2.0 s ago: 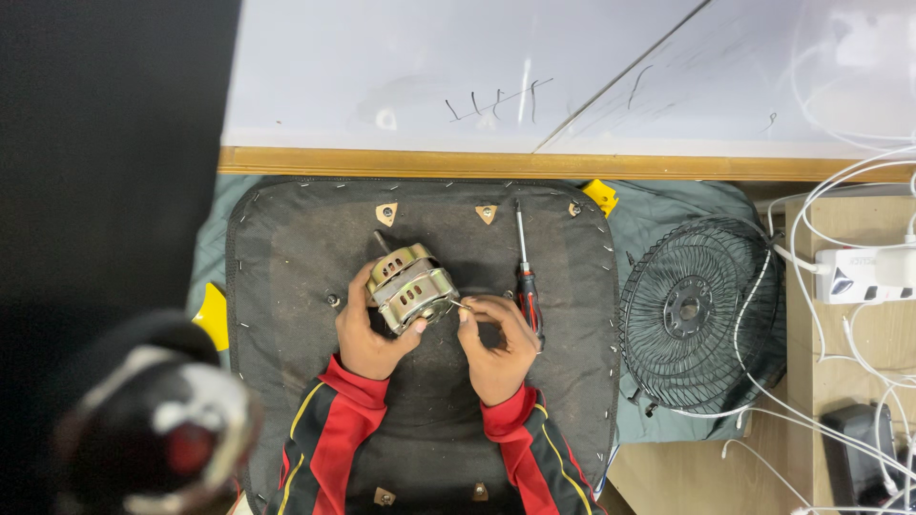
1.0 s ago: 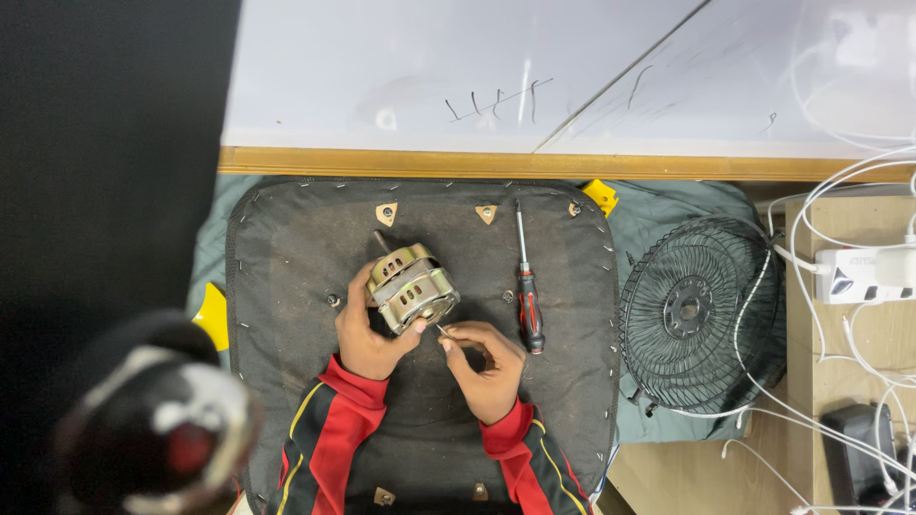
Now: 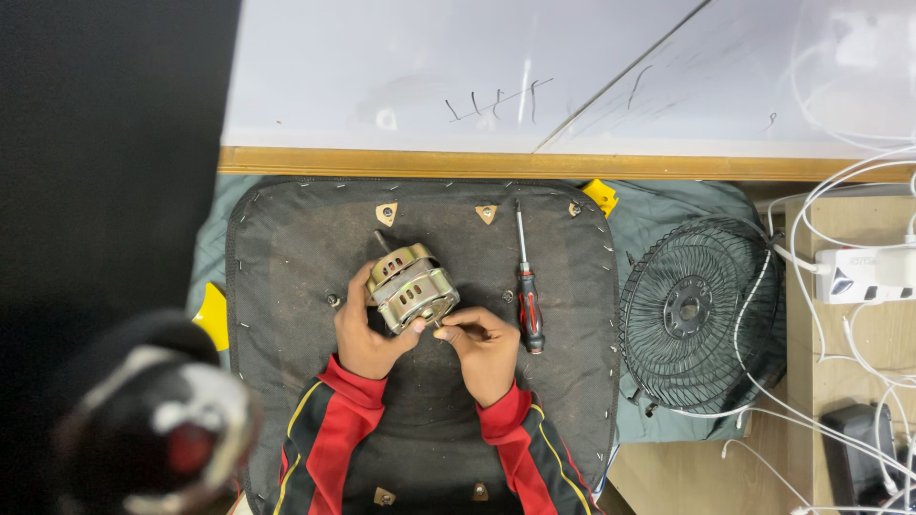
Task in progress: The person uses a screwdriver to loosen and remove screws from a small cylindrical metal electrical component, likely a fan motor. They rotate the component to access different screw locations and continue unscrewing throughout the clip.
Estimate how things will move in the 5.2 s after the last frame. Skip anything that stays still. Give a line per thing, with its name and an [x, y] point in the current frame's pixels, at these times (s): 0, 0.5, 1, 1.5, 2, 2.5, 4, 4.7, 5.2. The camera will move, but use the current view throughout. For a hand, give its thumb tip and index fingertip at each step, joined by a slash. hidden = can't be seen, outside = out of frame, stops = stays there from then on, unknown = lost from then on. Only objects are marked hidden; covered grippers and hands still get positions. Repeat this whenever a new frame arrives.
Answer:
cylindrical metal fan motor: [411, 288] [410, 286] [412, 286] [412, 285] [411, 285] [409, 281] [396, 254] stops
red and black screwdriver: [525, 279] [525, 279] [525, 279] [525, 279] [525, 279] [534, 278] [498, 327] [493, 331] [500, 317]
left hand: [424, 317]/[377, 261] [424, 319]/[378, 262] [429, 323]/[378, 262] [434, 320]/[379, 262] [431, 318]/[377, 262] [429, 313]/[372, 258] [424, 282]/[354, 237] stops
right hand: [440, 326]/[444, 316] [443, 324]/[446, 320] [439, 323]/[444, 321] [437, 323]/[449, 317] [435, 319]/[448, 316] [516, 326]/[537, 316] [522, 346]/[523, 327] [524, 338]/[514, 329] [534, 336]/[537, 321]

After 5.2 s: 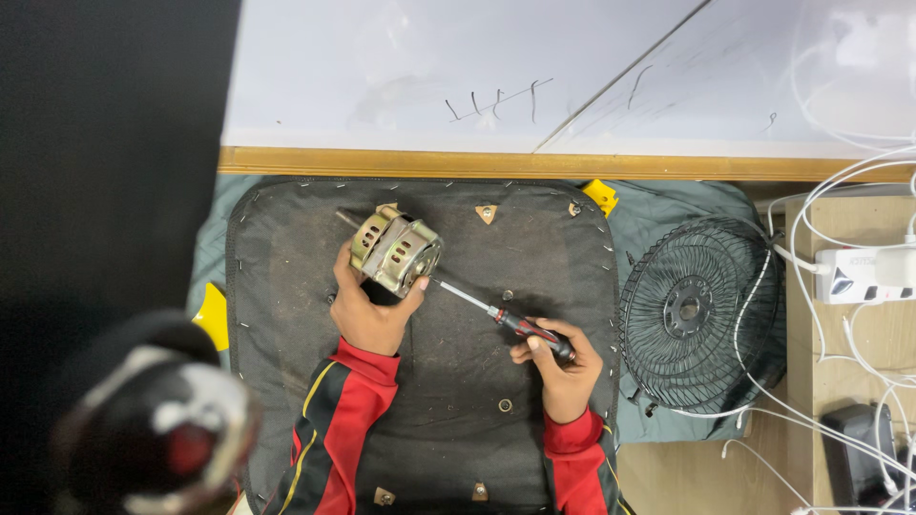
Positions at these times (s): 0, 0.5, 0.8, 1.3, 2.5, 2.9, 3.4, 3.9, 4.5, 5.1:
right hand: [534, 335]/[538, 320] [536, 337]/[553, 312] [540, 315]/[532, 309] [548, 310]/[535, 300] [539, 319]/[538, 302] [541, 318]/[547, 298] [540, 318]/[551, 294] [544, 333]/[556, 304] [540, 332]/[560, 301] [541, 322]/[544, 304]

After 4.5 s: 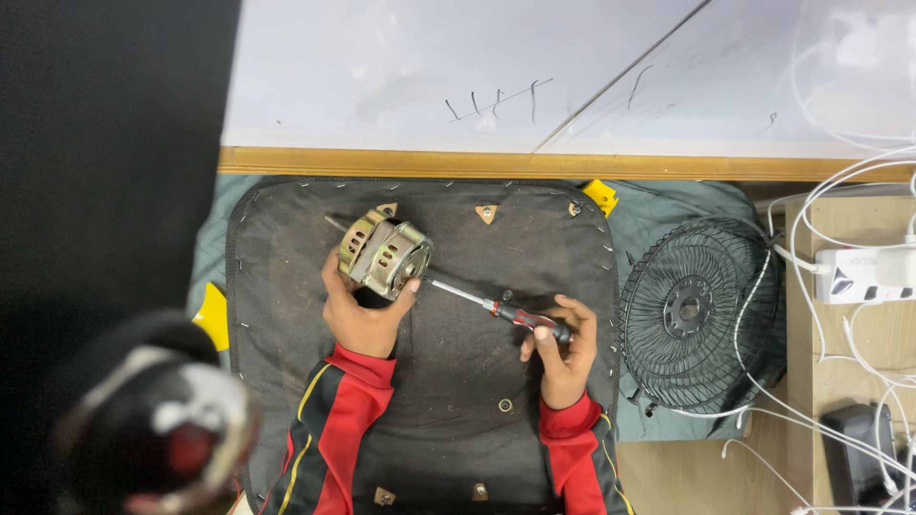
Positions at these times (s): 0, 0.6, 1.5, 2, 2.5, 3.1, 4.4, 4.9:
cylindrical metal fan motor: [385, 255] [384, 253] [386, 254] [386, 256] [392, 263] [381, 257] [383, 259] [413, 288]
red and black screwdriver: [497, 308] [496, 311] [497, 310] [495, 318] [496, 317] [491, 317] [516, 275] [516, 274]
left hand: [417, 280]/[342, 244] [416, 280]/[341, 242] [415, 280]/[343, 243] [416, 280]/[342, 237] [417, 289]/[344, 234] [405, 284]/[334, 233] [405, 286]/[338, 233] [433, 322]/[374, 257]
right hand: [539, 332]/[559, 301] [541, 322]/[544, 304] [535, 339]/[557, 304] [539, 330]/[541, 305] [534, 334]/[549, 307] [532, 335]/[540, 309] [514, 323]/[520, 314] [415, 355]/[470, 284]

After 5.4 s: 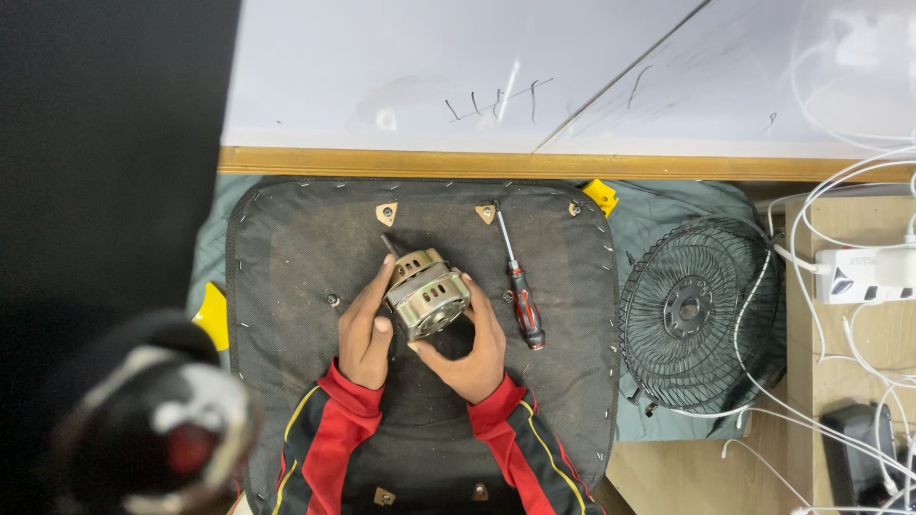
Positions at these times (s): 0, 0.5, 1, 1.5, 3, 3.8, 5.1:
left hand: [384, 316]/[387, 259] [403, 294]/[408, 255] [412, 327]/[405, 256] [441, 327]/[395, 249] [442, 324]/[400, 259] stops
right hand: [415, 341]/[469, 274] [425, 345]/[476, 274] [419, 339]/[473, 265] [419, 341]/[465, 273] [440, 328]/[453, 322] stops

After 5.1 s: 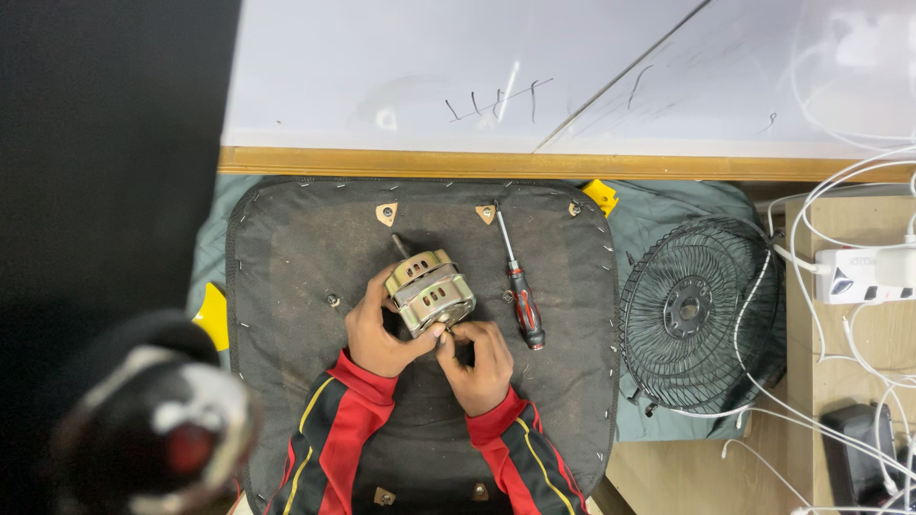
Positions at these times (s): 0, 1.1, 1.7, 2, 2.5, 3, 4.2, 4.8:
cylindrical metal fan motor: [429, 292] [429, 292] [429, 292] [425, 289] [388, 260] [384, 252] stops
red and black screwdriver: [515, 275] [515, 275] [515, 275] [515, 275] [501, 288] [508, 309] [497, 310] [497, 314]
left hand: [444, 325]/[401, 264] [442, 324]/[401, 264] [443, 323]/[400, 264] [441, 321]/[398, 263] [410, 284]/[350, 245] [407, 273]/[346, 236] stops
right hand: [441, 328]/[457, 323] [445, 328]/[452, 319] [446, 325]/[455, 316] [464, 323]/[471, 313] [519, 315]/[533, 301] [554, 313]/[557, 307] [542, 324]/[544, 310] [533, 339]/[537, 323]

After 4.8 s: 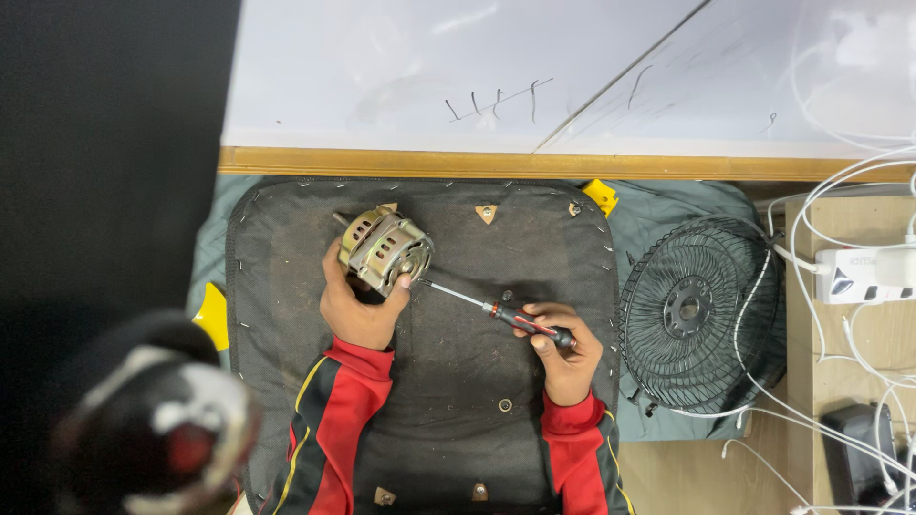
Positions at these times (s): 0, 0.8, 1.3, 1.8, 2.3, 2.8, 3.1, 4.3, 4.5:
red and black screwdriver: [498, 312] [498, 312] [495, 309] [496, 282] [494, 285] stops
left hand: [409, 275]/[345, 236] [422, 276]/[354, 236] [419, 274]/[351, 235] [415, 270]/[316, 232] [419, 273]/[337, 233] stops
right hand: [535, 337]/[538, 321] [542, 323]/[544, 310] [539, 325]/[536, 309] [542, 300]/[555, 279] [541, 299]/[550, 275] [533, 309]/[549, 278] [538, 298]/[541, 278] [535, 315]/[548, 284] [538, 307]/[551, 282]

